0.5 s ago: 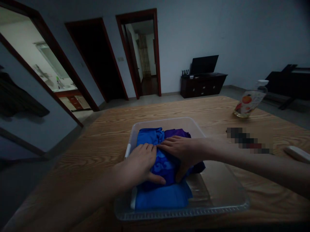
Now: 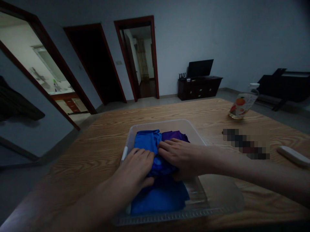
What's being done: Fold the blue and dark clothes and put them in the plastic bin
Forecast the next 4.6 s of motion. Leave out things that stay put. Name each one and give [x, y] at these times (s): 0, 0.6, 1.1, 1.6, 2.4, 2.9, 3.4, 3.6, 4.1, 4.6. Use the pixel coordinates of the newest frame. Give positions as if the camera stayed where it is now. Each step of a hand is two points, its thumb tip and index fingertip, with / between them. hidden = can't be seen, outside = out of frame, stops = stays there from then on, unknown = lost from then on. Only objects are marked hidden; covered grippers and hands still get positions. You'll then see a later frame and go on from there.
blue patterned garment: [162, 168] [162, 157] [171, 165] [168, 156] [180, 168] [191, 158] [202, 155] [216, 167] [200, 187] [201, 193]
left hand: [152, 180]/[153, 164] [153, 174]/[156, 165] [161, 190]/[170, 174] [180, 163]/[179, 158] [189, 168]/[179, 153] [192, 166]/[180, 125] [200, 164]/[204, 138] [216, 176]/[214, 147] [210, 189]/[198, 181] [199, 194]/[198, 174]
right hand: [172, 181]/[159, 158] [173, 169]/[168, 157] [186, 182]/[172, 158] [177, 137]/[170, 117] [193, 156]/[171, 136] [202, 151]/[187, 138] [212, 158]/[188, 130] [224, 165]/[198, 137] [226, 185]/[212, 172] [225, 184]/[214, 181]

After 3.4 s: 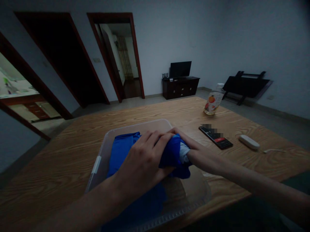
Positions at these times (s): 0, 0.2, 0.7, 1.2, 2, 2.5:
blue patterned garment: [175, 155] [187, 165] [175, 186] [178, 190] [176, 188] [178, 188]
left hand: [173, 164]/[176, 137] [186, 174]/[184, 146] [183, 187]/[175, 180] [176, 193]/[177, 172] [169, 207]/[179, 175] [177, 196]/[177, 173]
right hand: [185, 156]/[163, 131] [195, 161]/[172, 136] [197, 180]/[184, 170] [197, 179]/[187, 179] [202, 179]/[186, 179] [205, 178]/[188, 180]

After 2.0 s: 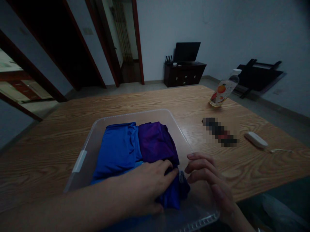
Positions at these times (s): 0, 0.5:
left hand: [165, 210]/[178, 175] [174, 197]/[176, 172]

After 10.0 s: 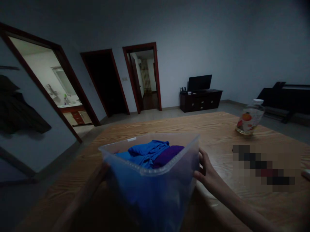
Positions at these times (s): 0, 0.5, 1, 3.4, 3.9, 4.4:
clear plastic bin: [153, 177] [155, 156] [158, 143] hidden hidden [100, 144]
light blue and lavender garment: [127, 169] hidden hidden [150, 130] stops
right hand: [194, 169]/[195, 145] [196, 186]/[203, 148] [193, 170]/[199, 145] unknown

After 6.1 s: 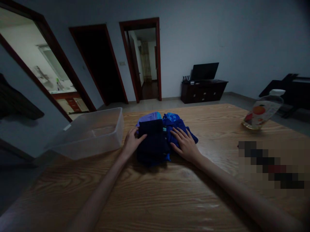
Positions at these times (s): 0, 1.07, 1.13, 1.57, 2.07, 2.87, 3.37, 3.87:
dark navy shirt: [153, 143] [172, 154] [174, 154] [176, 156] [174, 157] [176, 156] [174, 159] [172, 159]
right hand: [171, 143]/[170, 131] [178, 131]/[176, 126] [179, 130]/[177, 124] [185, 140]/[180, 129] [193, 147]/[185, 138] [185, 146]/[179, 141] [195, 151]/[183, 137] [186, 146]/[180, 140]

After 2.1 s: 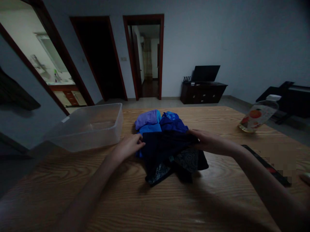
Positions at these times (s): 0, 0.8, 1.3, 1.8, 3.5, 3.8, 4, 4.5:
dark navy shirt: [172, 153] [174, 153] [171, 156] [170, 155] hidden [183, 189] [176, 186] [172, 174]
left hand: [149, 143]/[144, 142] [177, 169]/[166, 138] unknown
right hand: [191, 145]/[184, 137] [183, 144]/[178, 139] [192, 149]/[182, 135] [184, 144]/[179, 138] unknown

